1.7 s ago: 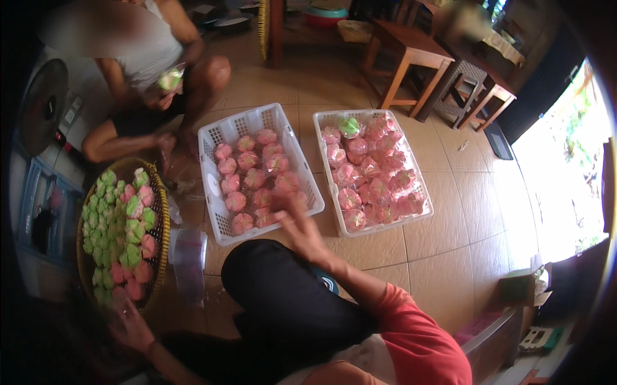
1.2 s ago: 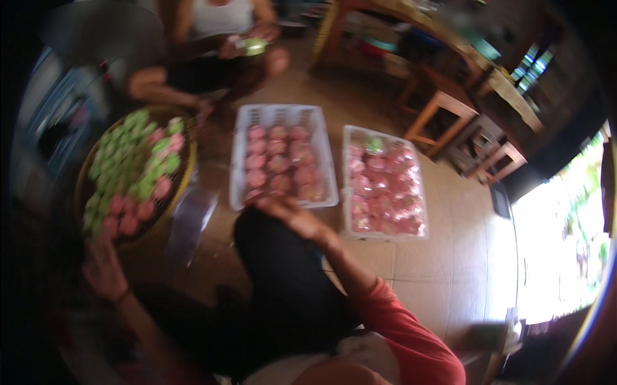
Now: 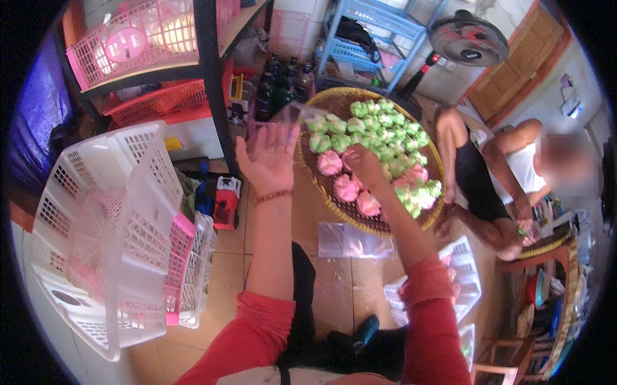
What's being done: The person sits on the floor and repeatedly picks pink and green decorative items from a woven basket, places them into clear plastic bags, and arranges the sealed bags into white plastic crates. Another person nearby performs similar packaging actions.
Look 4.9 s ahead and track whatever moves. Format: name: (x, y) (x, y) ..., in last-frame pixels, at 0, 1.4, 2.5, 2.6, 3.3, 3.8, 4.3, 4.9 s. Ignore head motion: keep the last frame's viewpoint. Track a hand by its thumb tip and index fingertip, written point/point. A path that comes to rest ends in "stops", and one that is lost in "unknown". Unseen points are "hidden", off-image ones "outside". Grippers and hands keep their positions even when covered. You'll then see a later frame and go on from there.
green flower-shaped cake: hidden (424, 220) (409, 247) (404, 246) (404, 241) (412, 243) stops
clear plastic bag: (289, 120) (393, 186) (378, 218) (374, 217) (373, 212) (383, 215) (388, 221) (387, 226)
left hand: (240, 139)/(265, 129) (366, 153)/(382, 159) (350, 177)/(370, 181) (348, 176)/(367, 181) (345, 172)/(369, 174) (351, 176)/(377, 182) (362, 187)/(382, 190) (367, 193)/(380, 196)
right hand: (343, 160)/(349, 151) (410, 226)/(433, 209) (398, 258)/(425, 238) (393, 254)/(424, 236) (394, 255)/(422, 232) (400, 257)/(437, 233) (411, 256)/(428, 232) (419, 252)/(425, 231)

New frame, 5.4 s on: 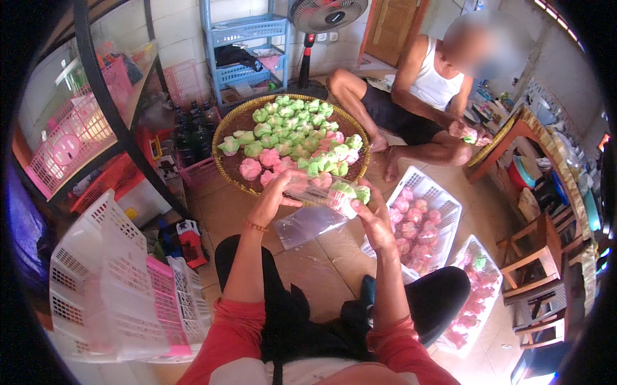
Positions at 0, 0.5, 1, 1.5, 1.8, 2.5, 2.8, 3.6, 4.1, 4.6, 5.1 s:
green flower-shaped cake: (348, 197) (357, 228) (354, 243) (362, 280) (372, 295) (361, 297) (339, 296) (333, 288) (312, 266) (318, 263) (328, 283)
clear plastic bag: (317, 191) (332, 220) (331, 244) (346, 288) (366, 295) (356, 293) (343, 293) (343, 288) (326, 264) (328, 258) (333, 270)
left hand: (286, 172)/(303, 174) (299, 201)/(322, 192) (265, 225)/(299, 204) (338, 285)/(343, 267) (359, 302)/(352, 283) (344, 295)/(348, 283) (330, 289)/(336, 279) (321, 280)/(346, 275) (300, 260)/(319, 257) (309, 264)/(322, 255) (317, 244)/(325, 249)
right hand: (352, 201)/(360, 179) (359, 238)/(369, 207) (350, 261)/(369, 222) (370, 297)/(384, 254) (399, 298)/(394, 290) (385, 299)/(384, 299) (367, 293)/(364, 293) (360, 288)/(356, 292) (365, 250)/(358, 253) (348, 260)/(344, 260) (357, 270)/(356, 270)

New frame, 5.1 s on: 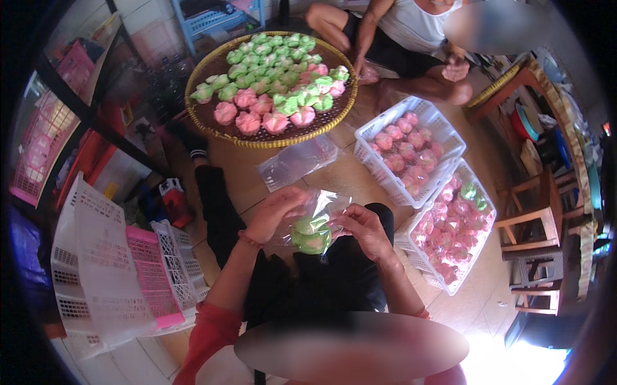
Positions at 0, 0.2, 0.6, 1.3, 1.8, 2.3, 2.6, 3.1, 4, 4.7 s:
green flower-shaped cake: (311, 235) (311, 234) (323, 234) (314, 258) (286, 254) (274, 234) (274, 231) (349, 234) (379, 251) (414, 243)
clear plastic bag: (315, 221) (316, 222) (332, 226) (322, 254) (292, 247) (274, 227) (275, 223) (352, 229) (378, 252) (414, 243)
left hand: (297, 195)/(306, 198) (306, 197)/(311, 199) (312, 202)/(315, 205) (328, 236)/(323, 237) (293, 226)/(291, 229) (246, 208)/(251, 211) (249, 203)/(253, 208) (337, 202)/(336, 205) (365, 248)/(362, 238) (363, 229)/(370, 228)
right hand: (341, 219)/(340, 219) (339, 219)/(338, 219) (352, 229)/(349, 226) (331, 235)/(331, 237) (301, 216)/(301, 221) (351, 174)/(348, 173) (306, 201)/(306, 199) (369, 219)/(367, 220) (387, 261)/(390, 253) (419, 255)/(415, 241)

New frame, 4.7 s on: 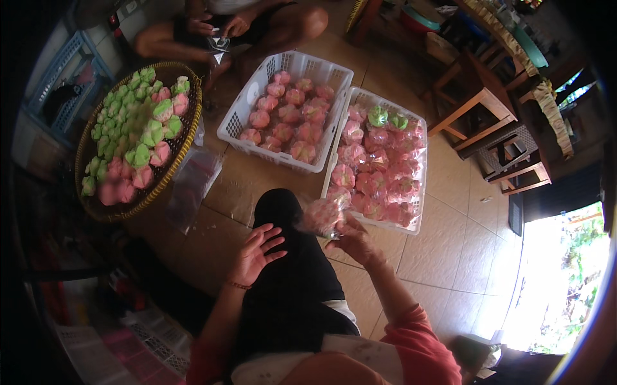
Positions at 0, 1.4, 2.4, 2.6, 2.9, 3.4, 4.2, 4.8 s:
green flower-shaped cake: (322, 218) (390, 155) (342, 193) stops
clear plastic bag: (322, 218) (390, 153) (342, 193) stops
left hand: (259, 232)/(271, 225) (209, 288)/(241, 284) (212, 286)/(223, 280) (210, 292)/(219, 284) (207, 295)/(216, 289) (170, 301)/(176, 289) (162, 255)/(149, 255) (161, 257)/(150, 255)
right hand: (341, 225)/(331, 210) (384, 158)/(395, 148) (342, 197)/(352, 182) (342, 196)/(353, 180) (342, 176)/(352, 162) (231, 201)/(232, 198) (266, 221)/(276, 190) (260, 221)/(269, 188)

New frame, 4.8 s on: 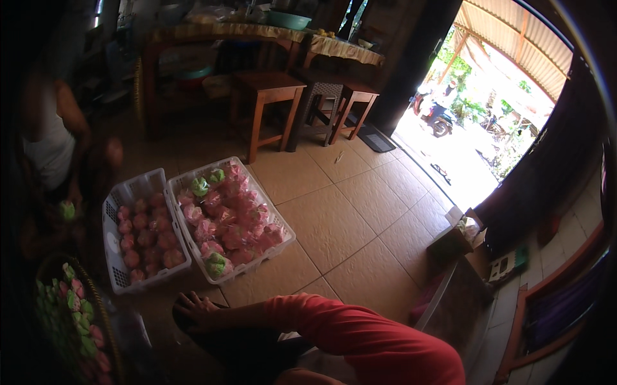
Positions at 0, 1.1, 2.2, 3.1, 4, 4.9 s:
right hand: (193, 331)/(176, 303) (193, 331)/(176, 304) (193, 331)/(177, 303) (193, 331)/(176, 304) (192, 337)/(172, 310) (176, 325)/(172, 310)

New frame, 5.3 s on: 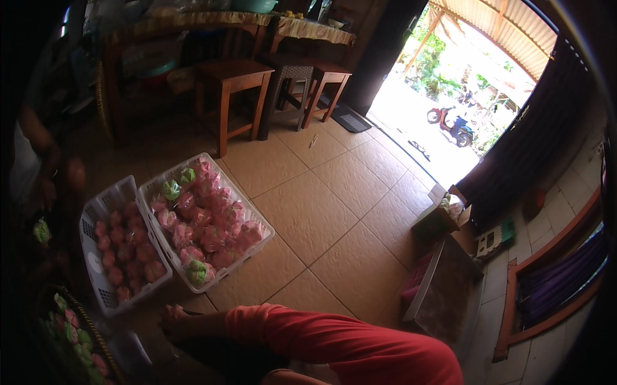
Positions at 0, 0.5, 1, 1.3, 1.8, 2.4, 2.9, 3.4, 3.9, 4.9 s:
clear plastic bag: hidden hidden hidden hidden hidden (148, 356) (143, 339) (136, 345) (184, 368) outside
left hand: outside outside outside outside outside outside outside outside (168, 373)/(169, 370) outside
right hand: (170, 338)/(164, 324) (173, 337)/(168, 325) (168, 334)/(169, 328) (168, 333)/(168, 326) (175, 331)/(169, 317) (148, 328)/(151, 330) (132, 310)/(134, 309) (134, 332)/(134, 330) (163, 356)/(161, 353) outside

